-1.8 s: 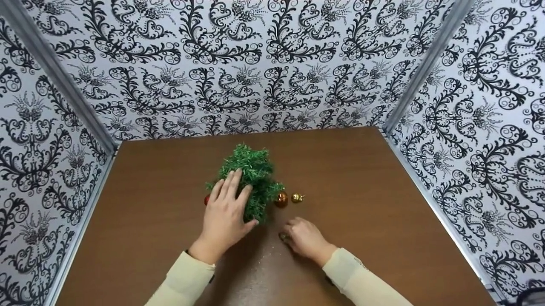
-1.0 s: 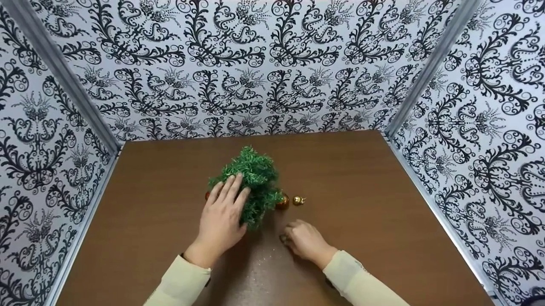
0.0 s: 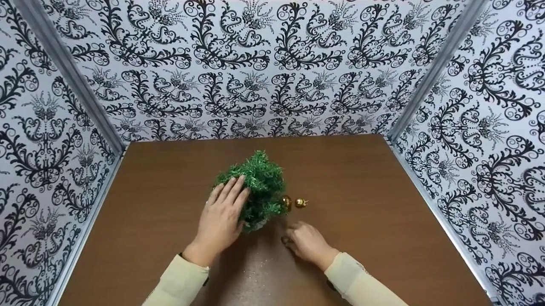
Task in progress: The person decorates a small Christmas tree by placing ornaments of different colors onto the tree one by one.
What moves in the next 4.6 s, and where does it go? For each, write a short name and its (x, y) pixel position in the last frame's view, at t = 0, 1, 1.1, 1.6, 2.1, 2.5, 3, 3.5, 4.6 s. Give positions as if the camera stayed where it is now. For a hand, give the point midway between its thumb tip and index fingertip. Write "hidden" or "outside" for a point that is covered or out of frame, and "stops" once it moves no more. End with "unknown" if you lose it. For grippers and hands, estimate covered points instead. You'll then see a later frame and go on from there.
left hand: (247, 207) (239, 201) (239, 202) (238, 201) (238, 201) (242, 203) (237, 200) (238, 200) (247, 208)
right hand: (287, 243) (285, 243) (286, 243) (286, 243) (287, 243) (289, 243) (287, 242) (287, 241) (283, 222)

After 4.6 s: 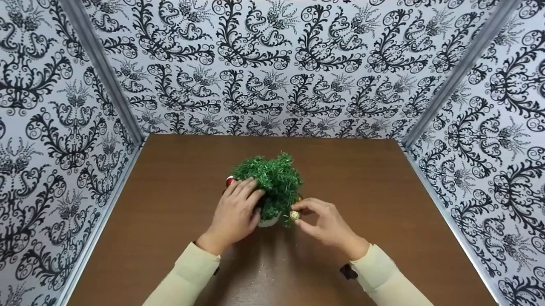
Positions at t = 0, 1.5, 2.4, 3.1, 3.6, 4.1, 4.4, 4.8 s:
small pale gold glitter ball ornament: (294, 216) (285, 223) (273, 227) stops
left hand: (261, 202) (275, 216) (275, 217) (270, 216) (272, 213) (271, 211) stops
right hand: (296, 218) (284, 223) (281, 223) (279, 218) (281, 215) (281, 214) (281, 215) (280, 219)

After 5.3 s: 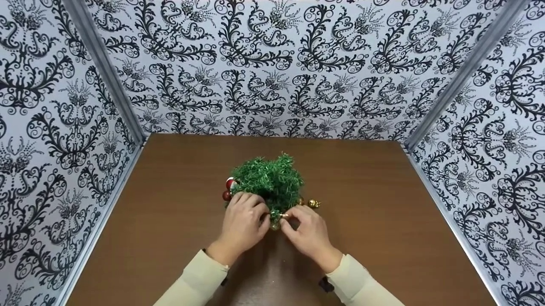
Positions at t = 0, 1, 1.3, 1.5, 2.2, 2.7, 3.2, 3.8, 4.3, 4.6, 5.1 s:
left hand: (268, 216) (270, 210) (275, 200) (276, 200) (278, 201) (277, 201) (271, 201) (261, 200) (256, 199) stops
right hand: (285, 223) (284, 217) (290, 219) (306, 217) (318, 210) (300, 204) stops

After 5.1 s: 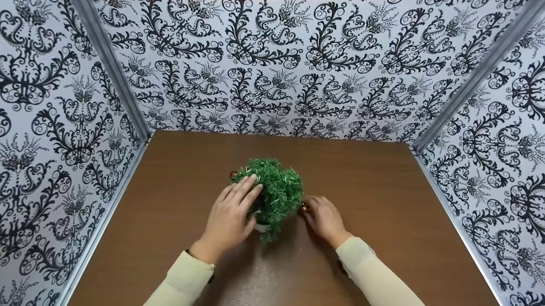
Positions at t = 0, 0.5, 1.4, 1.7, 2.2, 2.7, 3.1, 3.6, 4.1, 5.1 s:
large shiny orange ball ornament: (304, 207) (311, 217) (301, 231) (295, 232) (289, 232) (289, 232) (293, 234) (278, 235) (281, 237) (280, 240)
left hand: (258, 202) (259, 201) (261, 201) (263, 202) (273, 222) (276, 222) (278, 219) (281, 219) (280, 220) (275, 228)
right hand: (305, 208) (314, 219) (303, 234) (298, 235) (293, 235) (292, 236) (295, 235) (288, 231) stops

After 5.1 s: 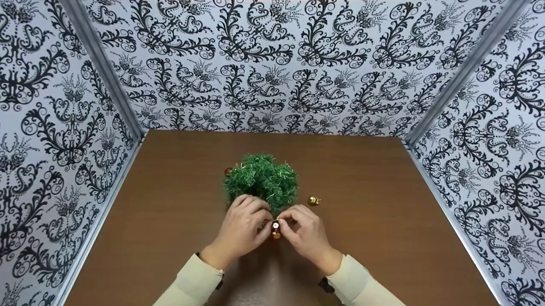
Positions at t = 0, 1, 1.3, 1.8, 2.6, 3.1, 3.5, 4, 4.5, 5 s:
left hand: (271, 222) (270, 220) (270, 214) (270, 210) (271, 210) (270, 212) (272, 216) (268, 216) stops

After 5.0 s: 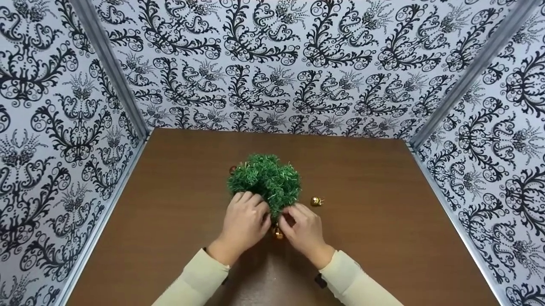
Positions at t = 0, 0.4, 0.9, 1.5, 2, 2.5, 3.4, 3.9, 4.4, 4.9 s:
left hand: (267, 216) (276, 209) (282, 203) (282, 203) (281, 204) (280, 203) (272, 203) (268, 203) stops
right hand: (284, 218) (284, 218) (301, 220) (322, 204) (316, 201) stops

